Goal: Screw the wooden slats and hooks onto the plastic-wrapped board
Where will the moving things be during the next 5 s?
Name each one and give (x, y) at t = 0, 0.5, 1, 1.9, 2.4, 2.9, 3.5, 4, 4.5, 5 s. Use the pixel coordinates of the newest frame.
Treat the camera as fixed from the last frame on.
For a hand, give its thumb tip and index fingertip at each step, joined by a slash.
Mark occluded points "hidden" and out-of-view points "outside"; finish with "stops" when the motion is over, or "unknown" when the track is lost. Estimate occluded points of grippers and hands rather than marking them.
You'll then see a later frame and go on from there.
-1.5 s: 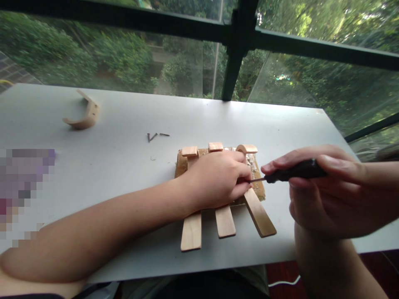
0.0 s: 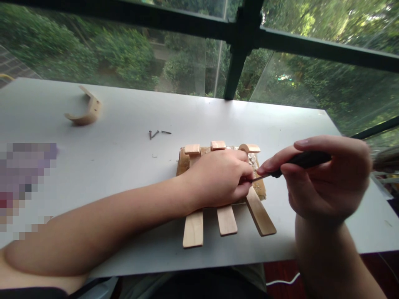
black-handled screwdriver: (293, 164) (293, 156) (295, 162) (298, 172) (291, 166) (291, 167) (288, 163) (290, 171) (290, 169) (291, 166)
right hand: (283, 169)/(307, 144) (281, 161)/(303, 138) unknown

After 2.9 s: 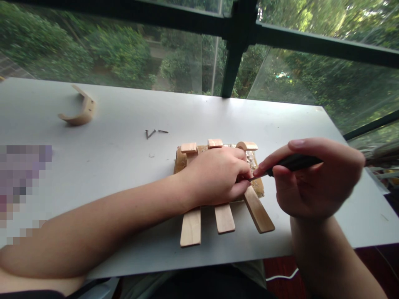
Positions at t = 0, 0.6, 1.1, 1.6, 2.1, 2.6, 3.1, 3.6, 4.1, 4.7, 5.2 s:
black-handled screwdriver: (289, 164) (285, 159) (287, 167) (287, 165) (288, 163) (296, 168) (302, 175) (296, 163) (311, 172) (299, 171) (294, 166)
right hand: (272, 172)/(304, 144) (267, 170)/(293, 139) (258, 177)/(307, 135) unknown

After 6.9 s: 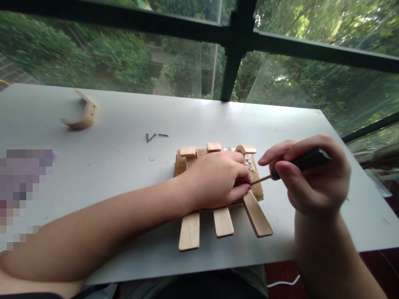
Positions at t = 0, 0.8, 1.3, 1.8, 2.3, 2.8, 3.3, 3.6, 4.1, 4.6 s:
black-handled screwdriver: (295, 164) (290, 162) (293, 171) (306, 173) (293, 172) (289, 174) (289, 169) (287, 167) (293, 166) (293, 167)
right hand: (276, 166)/(289, 157) (302, 162)/(300, 142) (288, 179)/(301, 160) (283, 178)/(299, 173) (299, 180)/(303, 152) (281, 183)/(293, 166) (278, 180)/(292, 164) (276, 175)/(287, 162) (280, 171)/(294, 160) (283, 175)/(303, 139)

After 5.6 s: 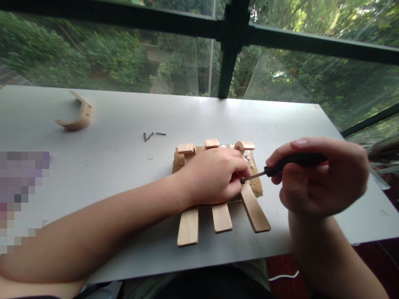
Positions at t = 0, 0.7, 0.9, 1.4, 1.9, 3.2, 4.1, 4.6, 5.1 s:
left hand: (239, 177)/(248, 181) (248, 182)/(249, 182) (248, 181)/(248, 182) (248, 181)/(248, 182) (247, 181)/(248, 182) (252, 180)/(245, 184) (242, 184)/(246, 183) (241, 181)/(249, 182) (247, 184)/(247, 183)
right hand: (281, 166)/(302, 142) (279, 167)/(299, 141) (274, 172)/(298, 146) (271, 170)/(297, 147) (269, 166)/(292, 143) (289, 169)/(297, 135) (281, 168)/(286, 149) (280, 170)/(288, 150) (279, 178)/(281, 157)

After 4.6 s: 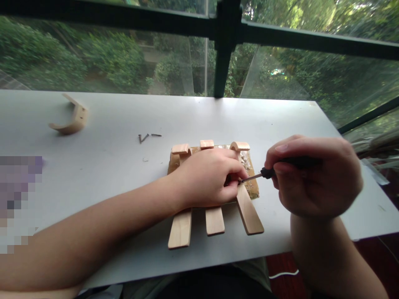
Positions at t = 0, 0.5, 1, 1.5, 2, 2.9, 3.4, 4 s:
black-handled screwdriver: (282, 164) (282, 166) (276, 167) (274, 164) (272, 161) (278, 157) (279, 161) (277, 163)
left hand: (237, 181)/(246, 182) (243, 184)/(244, 183) (241, 183)/(244, 184) (242, 182)/(246, 183) (243, 182)/(244, 184) (247, 178)/(244, 178) (234, 178)/(248, 178) (250, 185)/(246, 183)
right hand: (274, 169)/(280, 149) (273, 177)/(273, 157) (260, 174)/(253, 172) (258, 175)/(253, 172) (258, 174)/(270, 151) (260, 174)/(282, 139) (263, 174)/(287, 140) (261, 176)/(287, 140)

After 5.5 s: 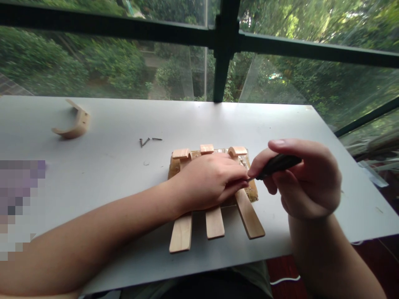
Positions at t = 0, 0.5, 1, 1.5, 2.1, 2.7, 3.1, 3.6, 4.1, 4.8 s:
black-handled screwdriver: (273, 165) (273, 172) (275, 172) (273, 180) (271, 175) (272, 170) (271, 176) (273, 174) (276, 170) (273, 163)
left hand: (248, 183)/(244, 185) (236, 177)/(247, 181) (251, 192)/(250, 184) (251, 193)/(251, 191) (248, 186)/(246, 190) (248, 186)/(244, 191) (243, 183)/(247, 187) (233, 181)/(247, 183) (234, 182)/(246, 186) (234, 186)/(238, 189)
right hand: (277, 177)/(280, 145) (262, 186)/(276, 156) (261, 186)/(275, 158) (271, 190)/(271, 154) (263, 189)/(267, 159) (260, 186)/(276, 154) (258, 188)/(268, 161) (260, 186)/(277, 156) (262, 183)/(282, 156) (264, 174)/(282, 152)

